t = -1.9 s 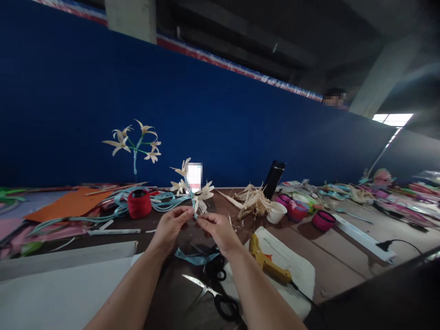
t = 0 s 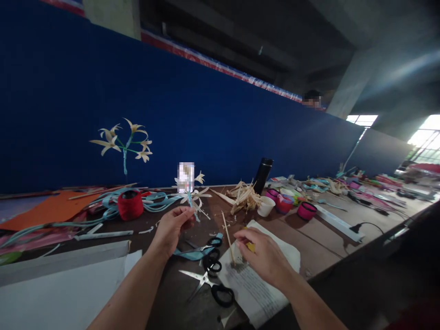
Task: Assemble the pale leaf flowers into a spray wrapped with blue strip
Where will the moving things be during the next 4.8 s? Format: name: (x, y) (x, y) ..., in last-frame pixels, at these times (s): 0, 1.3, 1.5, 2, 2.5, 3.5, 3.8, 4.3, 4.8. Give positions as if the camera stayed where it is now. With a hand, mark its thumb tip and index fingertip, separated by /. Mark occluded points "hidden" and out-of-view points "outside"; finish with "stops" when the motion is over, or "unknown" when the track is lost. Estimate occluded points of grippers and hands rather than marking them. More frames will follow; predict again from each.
yellow hot glue gun: (250, 247) (250, 247) (250, 247) (252, 248) (253, 250) (213, 261) (214, 260) stops
left hand: (194, 209)/(192, 213) (202, 213)/(199, 217) stops
right hand: (242, 243)/(236, 239) (210, 222)/(205, 224) (209, 222)/(205, 225) (239, 236)/(236, 229) (272, 264)/(263, 250) (230, 272)/(220, 254) (233, 274)/(222, 253) stops

